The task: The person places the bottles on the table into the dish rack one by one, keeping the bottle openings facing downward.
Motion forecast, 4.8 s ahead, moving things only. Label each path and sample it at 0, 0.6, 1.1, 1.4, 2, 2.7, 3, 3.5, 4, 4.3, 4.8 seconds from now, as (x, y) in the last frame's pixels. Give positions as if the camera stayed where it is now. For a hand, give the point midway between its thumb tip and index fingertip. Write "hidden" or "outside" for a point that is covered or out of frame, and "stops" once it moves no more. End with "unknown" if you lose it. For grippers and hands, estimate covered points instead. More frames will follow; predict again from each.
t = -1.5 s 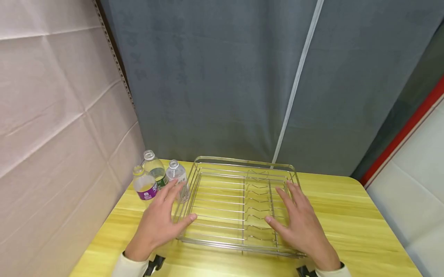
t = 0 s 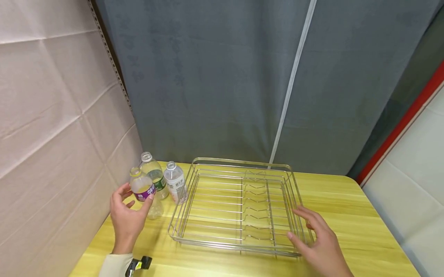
clear plastic bottle with purple label: (146, 194) (146, 194) (145, 194) (144, 196) (157, 203) (186, 210) (204, 215) (224, 226) (231, 235) (233, 237) (237, 232)
left hand: (137, 192) (141, 194) (140, 193) (141, 194) (156, 203) (183, 214) (199, 221) (219, 231) (228, 238) (229, 241) (228, 233)
right hand: (290, 223) (291, 224) (288, 221) (288, 219) (278, 217) (265, 218) (260, 219) (251, 225) (240, 236) (239, 240) (244, 237)

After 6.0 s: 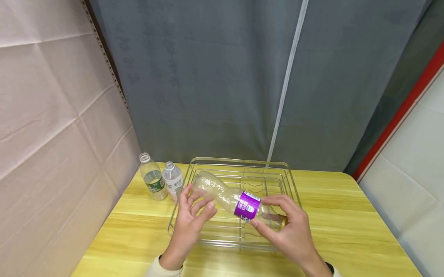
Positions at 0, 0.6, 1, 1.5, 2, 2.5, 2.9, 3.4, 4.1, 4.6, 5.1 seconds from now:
clear plastic bottle with purple label: (240, 202) (236, 200) (236, 202) (231, 204) (221, 200) (214, 186) (216, 179) (223, 171) (231, 170) (234, 169) (235, 168)
left hand: (202, 194) (208, 192) (207, 192) (202, 187) (196, 181) (196, 164) (203, 155) (217, 147) (227, 147) stops
right hand: (256, 215) (251, 217) (250, 218) (244, 220) (253, 216) (271, 211) (285, 214) (298, 222) (302, 226) stops

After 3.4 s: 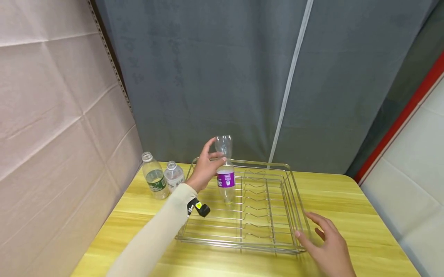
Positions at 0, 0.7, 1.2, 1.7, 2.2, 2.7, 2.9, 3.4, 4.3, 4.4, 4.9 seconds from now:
clear plastic bottle with purple label: (225, 171) (233, 170) stops
left hand: (219, 147) (229, 148) (231, 150) (231, 150) (231, 152) (232, 155) (231, 155) (228, 153) (204, 157) (195, 159) (156, 170)

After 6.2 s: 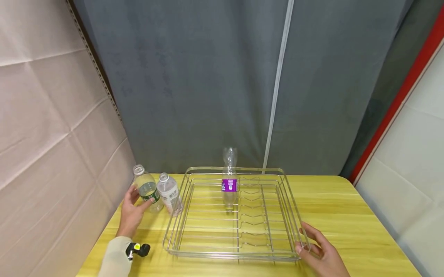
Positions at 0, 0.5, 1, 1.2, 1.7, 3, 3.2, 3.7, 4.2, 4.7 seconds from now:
clear plastic bottle with green label: (147, 189) (147, 190) (143, 192) (138, 193) (133, 193) (185, 197) (196, 201) (219, 212) (233, 225) (234, 227)
left hand: (140, 193) (144, 192) (139, 196) (136, 197) (132, 198) (180, 201) (191, 206) (210, 217) (220, 226) (222, 227)
right hand: (300, 235) (300, 234) (300, 234) (300, 235) (300, 235) (291, 215) (284, 212) (268, 208) (248, 214) (245, 223)

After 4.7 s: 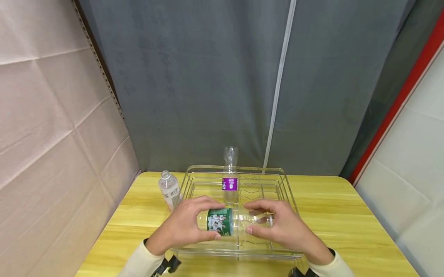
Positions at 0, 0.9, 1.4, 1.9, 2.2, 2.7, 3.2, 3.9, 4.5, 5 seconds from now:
clear plastic bottle with green label: (234, 222) (234, 206) (234, 193) (230, 191) (229, 192) (226, 191) (215, 185) (206, 176) (212, 173) (214, 176)
left hand: (222, 224) (204, 191) (199, 188) (211, 188) (214, 188) (210, 186) (203, 177) (198, 164) (207, 163) (211, 166)
right hand: (245, 221) (253, 209) (252, 201) (246, 202) (244, 204) (243, 205) (256, 207) (285, 215) (299, 224) (300, 229)

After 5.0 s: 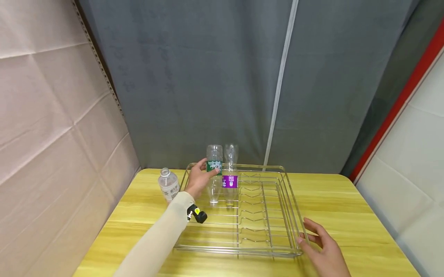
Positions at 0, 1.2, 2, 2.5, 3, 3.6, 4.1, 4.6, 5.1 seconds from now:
left hand: (211, 164) (210, 165) (201, 160) (184, 166) (154, 173) (161, 181) (167, 188) (168, 189) (164, 190)

